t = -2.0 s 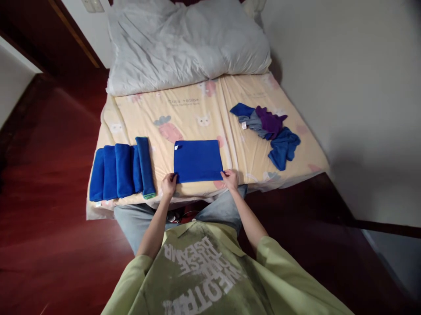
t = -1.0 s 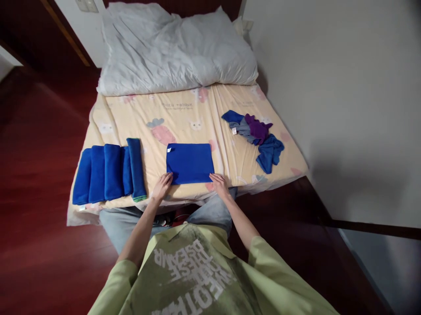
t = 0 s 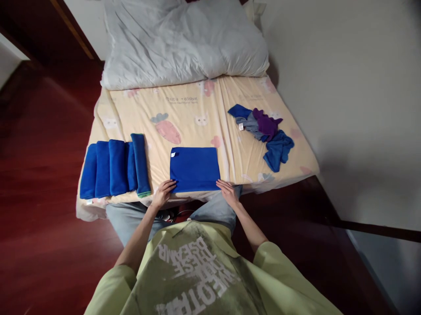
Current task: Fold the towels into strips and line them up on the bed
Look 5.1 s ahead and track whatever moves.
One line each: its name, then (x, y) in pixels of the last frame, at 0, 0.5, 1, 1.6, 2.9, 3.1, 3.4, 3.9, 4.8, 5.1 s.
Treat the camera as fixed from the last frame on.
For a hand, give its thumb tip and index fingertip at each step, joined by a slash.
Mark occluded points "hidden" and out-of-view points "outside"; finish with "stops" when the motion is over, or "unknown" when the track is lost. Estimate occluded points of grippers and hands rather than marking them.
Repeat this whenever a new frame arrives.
left hand: (169, 191)/(178, 186) (171, 181)/(173, 178) (171, 175)/(170, 175) (171, 176)/(172, 172) (167, 191)/(176, 184) (168, 191)/(175, 184) (170, 185)/(173, 181) (171, 176)/(171, 177) (171, 178)/(170, 178) (173, 184)/(178, 178)
right hand: (222, 188)/(214, 185) (222, 181)/(218, 178) (219, 173)/(219, 175) (218, 173)/(218, 169) (222, 188)/(213, 181) (223, 187)/(214, 181) (221, 182)/(217, 177) (218, 172)/(217, 173) (216, 171)/(218, 170) (218, 179)/(212, 173)

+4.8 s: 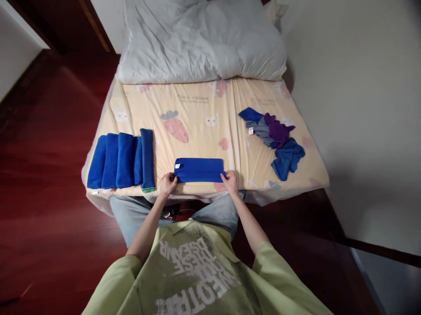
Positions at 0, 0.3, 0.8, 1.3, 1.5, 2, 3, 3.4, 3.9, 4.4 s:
royal blue towel with white tag: (199, 171) (199, 170) (199, 172) (199, 172) (198, 173) (198, 173) (200, 173) (176, 179) (109, 166) (107, 163)
left hand: (176, 176)/(175, 175) (177, 182)/(183, 176) (175, 182)/(182, 177) (175, 179)/(177, 175) (175, 176)/(175, 175) (174, 170)/(173, 172) (177, 173)/(182, 171) (156, 159)/(162, 160) (105, 137)/(113, 140) (105, 136)/(114, 137)
right hand: (222, 173)/(224, 172) (223, 181)/(217, 175) (225, 184)/(217, 176) (224, 182)/(221, 176) (223, 178)/(222, 177) (222, 172)/(222, 174) (220, 179)/(217, 173) (191, 194)/(189, 192) (108, 196)/(108, 196) (100, 188)/(101, 187)

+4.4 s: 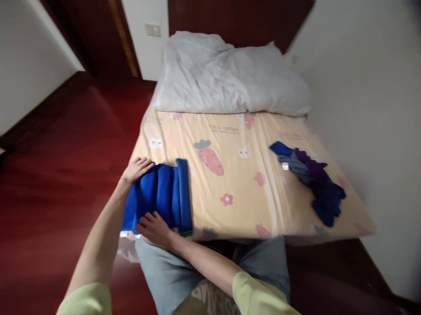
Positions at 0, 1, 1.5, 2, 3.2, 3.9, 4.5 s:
long medium-blue towel: (328, 201) (328, 201) (328, 201) (341, 199) (299, 249) (279, 204) (261, 212)
left hand: (148, 166)/(155, 166) (224, 210)/(229, 203) (244, 257)/(248, 257) (258, 266)/(257, 264) (400, 290)/(384, 275) outside/(368, 159) (278, 121)/(256, 113)
right hand: (139, 231)/(139, 229) (217, 243)/(212, 243) (329, 218)/(330, 212) (382, 224)/(369, 221) (370, 284)/(354, 269) (366, 264)/(350, 247) (391, 273)/(383, 264)

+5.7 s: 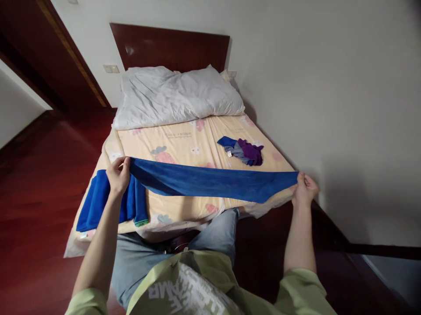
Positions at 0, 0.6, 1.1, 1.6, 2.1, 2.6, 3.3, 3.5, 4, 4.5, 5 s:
long medium-blue towel: (210, 183) (215, 187) (206, 187) (201, 186) stops
left hand: (128, 158)/(130, 159) (120, 173)/(121, 173) (152, 168)/(151, 170) (156, 167)/(155, 169) (184, 175)/(181, 169) (174, 170)/(163, 165) (185, 189)/(178, 181) unknown

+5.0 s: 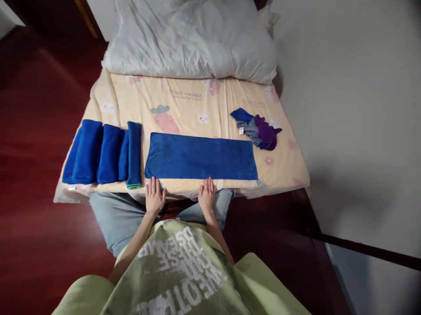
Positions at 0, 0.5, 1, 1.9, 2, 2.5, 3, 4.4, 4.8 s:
long medium-blue towel: (201, 157) (201, 157) (205, 158) (207, 159) (207, 160) (205, 158) (211, 152) (217, 86) (223, 97)
left hand: (165, 190)/(158, 179) (162, 195)/(159, 181) (161, 193)/(160, 180) (207, 135)/(205, 137) (209, 137)/(206, 138) (209, 134)/(207, 136) (215, 118)/(211, 118) (149, 17)/outside (157, 23)/(153, 3)
right hand: (203, 186)/(205, 179) (208, 178)/(202, 181) (209, 178)/(202, 181) (207, 176)/(202, 179) (208, 175)/(203, 179) (208, 176)/(203, 179) (226, 173)/(221, 176) (344, 13)/(330, 31) (332, 42)/(339, 42)

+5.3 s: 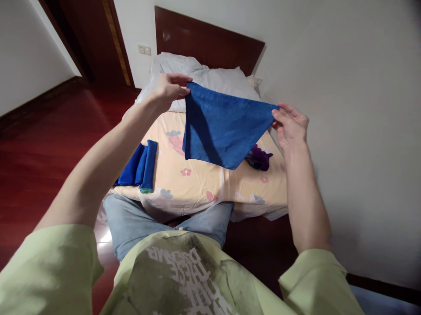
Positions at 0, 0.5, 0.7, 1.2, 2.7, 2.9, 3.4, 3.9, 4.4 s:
long medium-blue towel: (222, 125) (222, 126) (221, 134) (207, 160) (194, 176) stops
left hand: (188, 93)/(192, 81) (191, 86)/(187, 83) (186, 102)/(183, 97) (180, 124)/(176, 123) (172, 194)/(170, 193) (171, 195)/(170, 195) (171, 197)/(170, 198) (168, 179)/(171, 178) (179, 154)/(181, 154)
right hand: (271, 110)/(278, 105) (272, 111)/(281, 110) (272, 122)/(281, 120) (248, 138)/(252, 138) (215, 197)/(215, 199) (215, 197)/(215, 199) (216, 196)/(216, 200) (218, 176)/(217, 177) (210, 158)/(209, 157)

